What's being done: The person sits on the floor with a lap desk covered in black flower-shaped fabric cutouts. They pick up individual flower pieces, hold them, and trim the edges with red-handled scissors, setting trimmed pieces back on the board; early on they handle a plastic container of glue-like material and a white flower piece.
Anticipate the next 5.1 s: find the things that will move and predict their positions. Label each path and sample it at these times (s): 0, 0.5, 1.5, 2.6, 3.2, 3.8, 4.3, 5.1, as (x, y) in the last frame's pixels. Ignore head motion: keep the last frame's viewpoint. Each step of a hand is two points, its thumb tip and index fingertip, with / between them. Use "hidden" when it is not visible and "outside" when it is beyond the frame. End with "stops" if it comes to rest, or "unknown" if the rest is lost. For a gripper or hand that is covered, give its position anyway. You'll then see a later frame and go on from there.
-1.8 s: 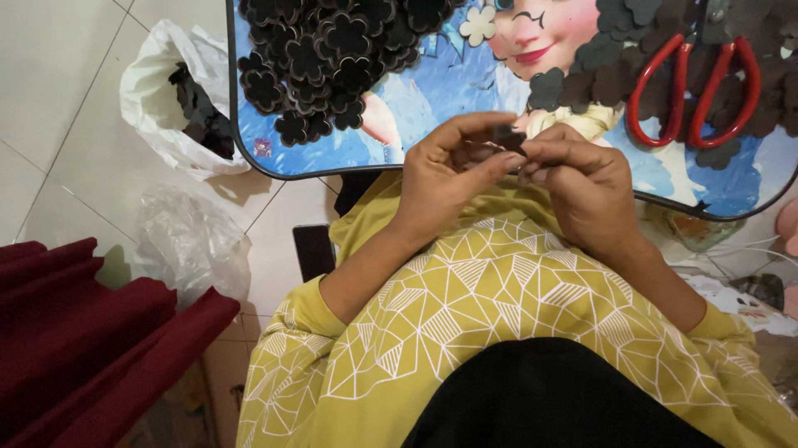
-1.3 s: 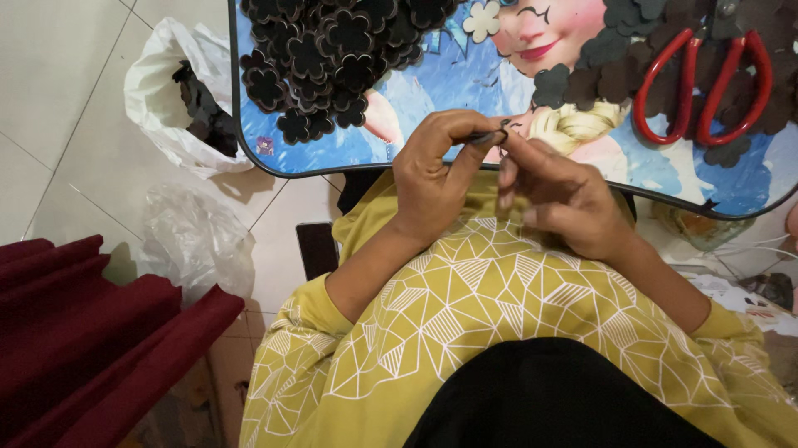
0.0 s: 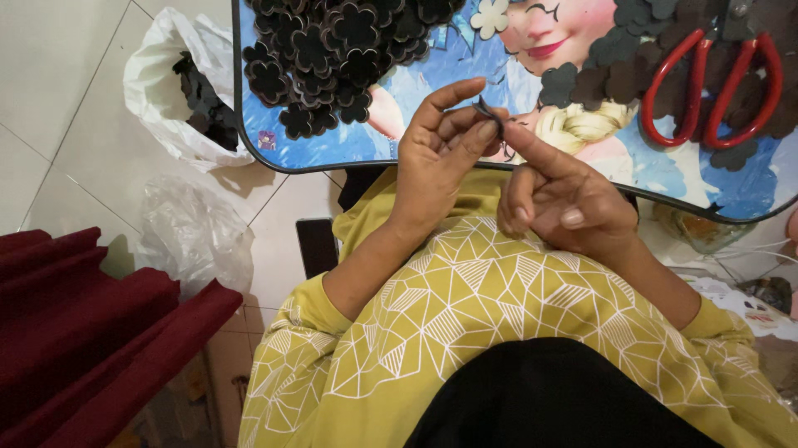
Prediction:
small dark flower cutout: (490, 113) (489, 116) (509, 116) (518, 167) (521, 174) hidden hidden hidden
left hand: (485, 131)/(481, 90) (488, 133)/(481, 104) (500, 141)/(495, 114) (500, 172)/(501, 132) (499, 179)/(502, 141) (472, 152)/(470, 126) (459, 137)/(457, 116) (475, 134)/(471, 113)
right hand: (578, 218)/(506, 135) (518, 230)/(499, 135) (539, 165)/(553, 110) (516, 205)/(561, 132) (538, 173)/(529, 131) (644, 108)/(661, 79) unknown

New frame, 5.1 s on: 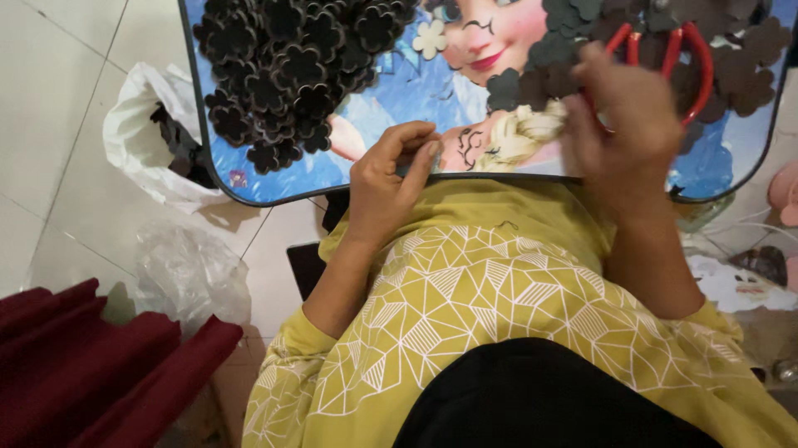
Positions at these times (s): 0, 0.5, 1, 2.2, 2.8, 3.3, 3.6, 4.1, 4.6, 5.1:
black flower cutout with white backing: (429, 39) (429, 39) (429, 39) (495, 165) (514, 145) (590, 127) (632, 107) (625, 108) (528, 159) (489, 176)
plain dark brown flower cutout: hidden hidden hidden hidden hidden hidden hidden (532, 85) (493, 159) (482, 178)
left hand: (435, 147)/(428, 127) (449, 212)/(446, 207) (398, 207)/(402, 203) (472, 177)/(470, 176) (489, 157)/(481, 158) (508, 146)/(506, 140) (557, 87)/(571, 52) (512, 78)/(509, 67) (471, 158)/(481, 126) (466, 173)/(476, 133)
right hand: (575, 100)/(594, 56) (472, 46)/outside unknown

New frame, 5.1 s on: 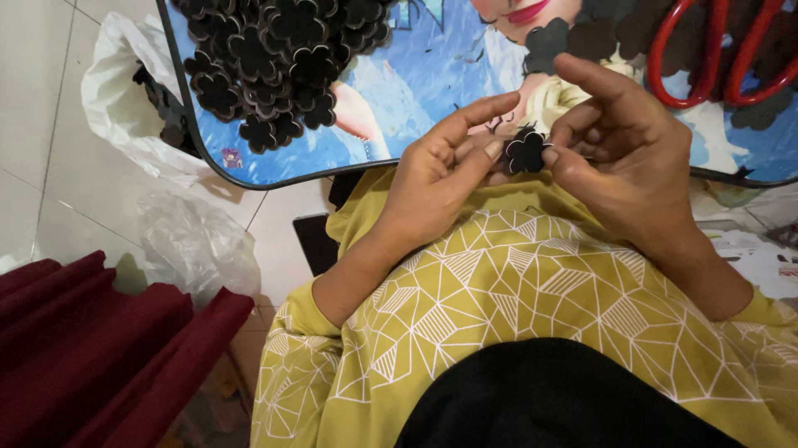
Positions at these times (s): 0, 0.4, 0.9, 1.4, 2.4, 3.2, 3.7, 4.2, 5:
left hand: (498, 147)/(513, 97) (494, 148)/(506, 96) (505, 151)/(507, 91) (507, 157)/(500, 91) (505, 155)/(498, 89) (500, 153)/(489, 89) (502, 155)/(490, 87) (511, 161)/(496, 85) (510, 156)/(517, 104)
right hand: (550, 156)/(567, 67) (540, 157)/(556, 75) (538, 155)/(556, 71) (538, 153)/(555, 69) (539, 152)/(548, 68) (567, 128)/(552, 62) (539, 144)/(545, 67) (546, 139)/(559, 65) (533, 161)/(554, 57)

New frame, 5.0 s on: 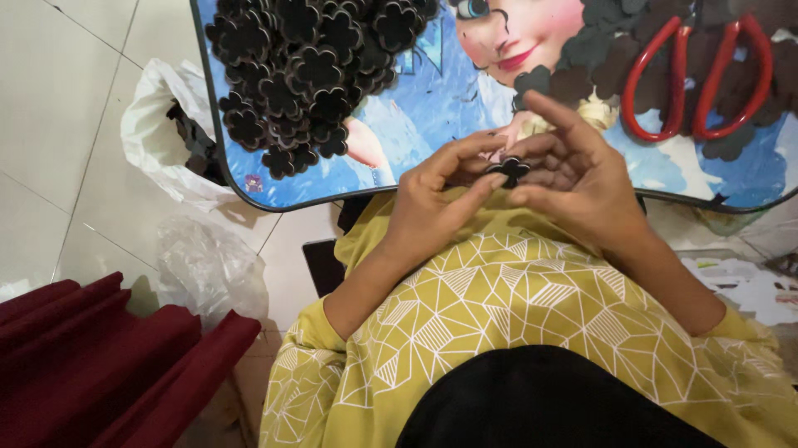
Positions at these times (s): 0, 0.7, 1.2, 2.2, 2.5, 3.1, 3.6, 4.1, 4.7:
red-handled scissors: (704, 35) (704, 35) (698, 22) hidden hidden (639, 109) (643, 114) (579, 164) (661, 149)
black flower cutout with white backing: (507, 171) (497, 199) (405, 108) stops
plain dark brown flower cutout: (507, 172) (497, 200) (406, 109) stops
blue cartoon-print lap desk: (505, 81) (505, 81) (505, 81) (451, 52) (468, 37) (483, 42) (496, 68) stops
left hand: (498, 183)/(502, 139) (491, 192)/(491, 143) (301, 124)/(275, 104) (235, 134)/(268, 133) (228, 123)/(262, 125) (262, 178)/(291, 179) (280, 147)/(232, 125) (341, 104)/(307, 81) (492, 181)/(487, 120)
right hand: (519, 188)/(534, 102) (524, 211)/(529, 127) (674, 98)/(717, 67) unknown

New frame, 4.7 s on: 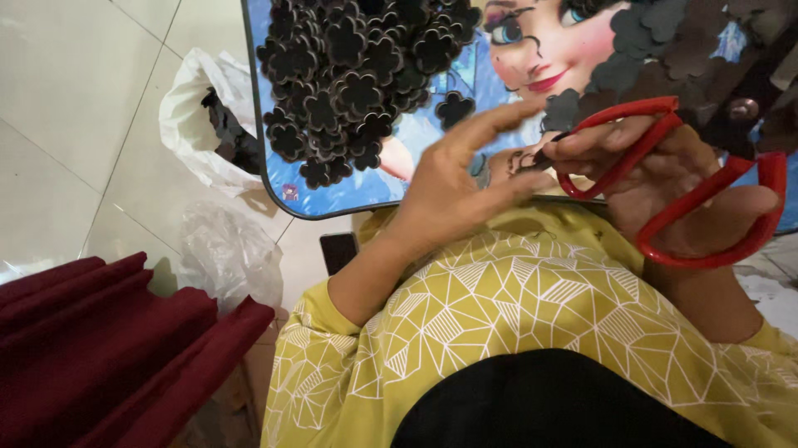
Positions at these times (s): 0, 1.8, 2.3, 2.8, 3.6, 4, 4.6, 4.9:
red-handled scissors: (717, 143) (601, 189) (590, 188) (588, 186) (709, 193) (697, 188) (685, 189) (690, 193)
layered black flower cutout: hidden hidden hidden (496, 117) (639, 134) (631, 132) (622, 132) (620, 137)
left hand: (530, 174)/(529, 112) outside (383, 86)/(341, 54) (488, 129)/(477, 89) (640, 142)/(641, 87) (631, 140)/(622, 72) (626, 139)/(613, 59) (629, 141)/(611, 53)
right hand: (777, 199)/(614, 145) (593, 213)/(571, 159) (594, 235)/(564, 154) (616, 243)/(538, 169) (709, 257)/(613, 182) (693, 246)/(619, 197) (684, 246)/(612, 207) (695, 249)/(603, 199)

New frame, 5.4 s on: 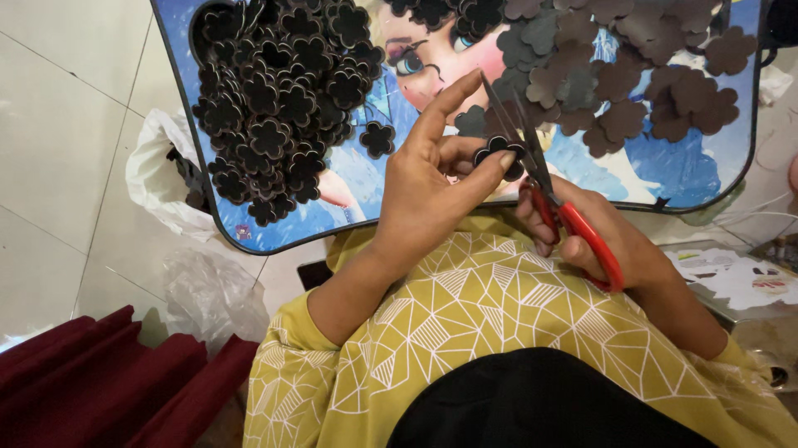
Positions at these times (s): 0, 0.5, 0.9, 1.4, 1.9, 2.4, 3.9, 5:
red-handled scissors: (551, 199) (545, 202) (542, 203) (534, 203) (528, 205) (531, 204) (539, 203) (538, 199)
layered black flower cutout: (500, 158) (489, 161) (483, 158) (471, 158) (462, 156) (475, 162) (488, 164) (485, 159)
left hand: (505, 163)/(473, 77) (493, 163)/(457, 79) (484, 160)/(449, 80) (471, 155)/(431, 78) (461, 150)/(416, 80) (473, 163)/(448, 99) (488, 169)/(459, 95) (487, 162)/(465, 106)
right hand: (573, 247)/(521, 211) (566, 248)/(519, 219) (566, 248)/(523, 225) (557, 250)/(530, 235) (552, 250)/(528, 240) (557, 254)/(511, 232) (557, 255)/(506, 214) (552, 250)/(518, 221)

